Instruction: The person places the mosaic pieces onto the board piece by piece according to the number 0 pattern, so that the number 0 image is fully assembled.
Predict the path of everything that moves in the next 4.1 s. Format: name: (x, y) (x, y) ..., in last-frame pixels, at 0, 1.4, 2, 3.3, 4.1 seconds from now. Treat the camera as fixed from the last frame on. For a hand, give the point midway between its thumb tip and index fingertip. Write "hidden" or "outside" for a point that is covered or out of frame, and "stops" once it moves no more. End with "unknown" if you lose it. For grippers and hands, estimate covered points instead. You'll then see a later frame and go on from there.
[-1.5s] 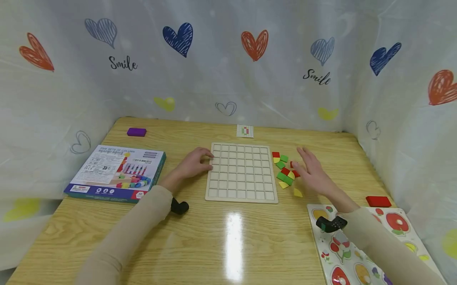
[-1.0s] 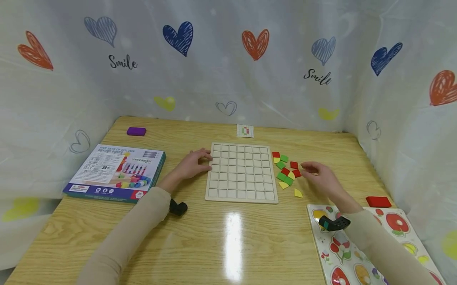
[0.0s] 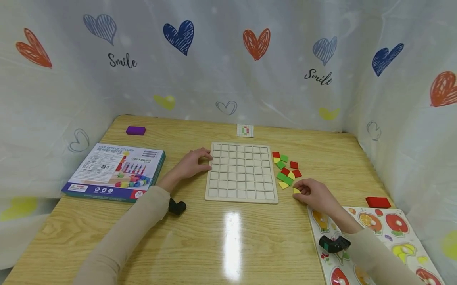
yellow quarter-circle mosaic piece: (296, 191) (243, 154) (234, 154) stops
right hand: (293, 192) (241, 154) (233, 154) (232, 154) (272, 159)

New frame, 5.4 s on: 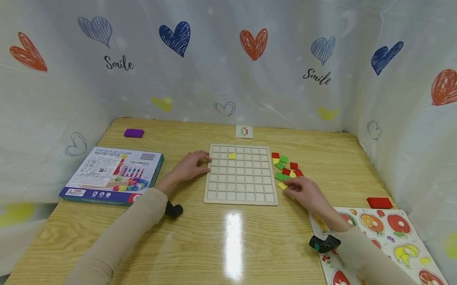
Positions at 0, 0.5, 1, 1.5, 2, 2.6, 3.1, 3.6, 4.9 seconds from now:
yellow quarter-circle mosaic piece: (282, 186) (281, 188) (281, 189) (284, 189) (282, 190) (281, 175) (264, 161) (252, 156) (247, 156)
right hand: (283, 188) (281, 189) (279, 190) (281, 190) (279, 191) (277, 174) (260, 162) (247, 156) (244, 157)

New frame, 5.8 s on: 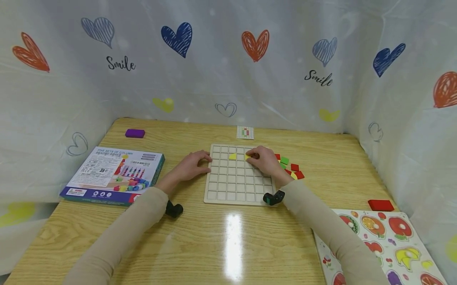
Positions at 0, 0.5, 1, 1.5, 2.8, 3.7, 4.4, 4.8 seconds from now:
red square mosaic piece: (300, 174) (300, 174) (300, 174) (300, 174) (301, 175) (302, 174) (299, 168) (279, 162)
right hand: (245, 157) (253, 152) (295, 159) (303, 174) (300, 175) (299, 176) (295, 168) (278, 162)

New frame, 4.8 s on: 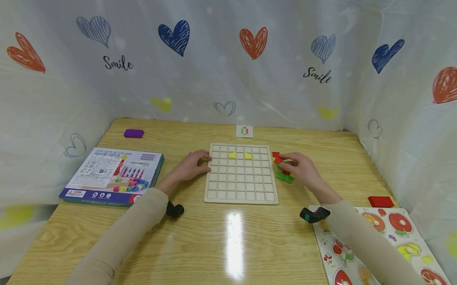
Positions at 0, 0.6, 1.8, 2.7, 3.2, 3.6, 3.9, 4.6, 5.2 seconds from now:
red square mosaic piece: (278, 160) (247, 155) (240, 155) stops
right hand: (278, 161) (246, 154) (239, 154) (252, 151) (291, 153) (303, 161) (302, 161) (296, 165) (294, 165)

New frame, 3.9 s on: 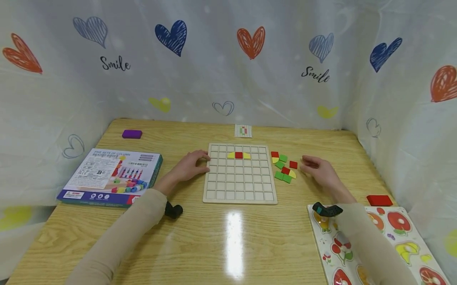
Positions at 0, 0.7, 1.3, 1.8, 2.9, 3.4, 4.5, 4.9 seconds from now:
red square mosaic piece: (293, 165) (293, 164) (293, 164) (294, 165) (257, 162) (248, 162) stops
right hand: (301, 161) (295, 164) (293, 165) (294, 164) (257, 162) (248, 162) stops

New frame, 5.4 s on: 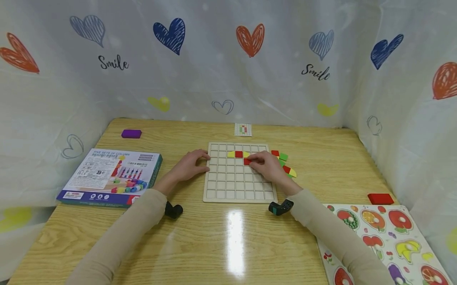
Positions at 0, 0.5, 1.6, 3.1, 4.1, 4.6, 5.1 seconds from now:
red square mosaic piece: (286, 169) hidden (284, 169) (303, 160) (304, 159) (278, 162) (256, 167)
right hand: (247, 162) (262, 156) (285, 167) (302, 160) (303, 158) (279, 162) (256, 166)

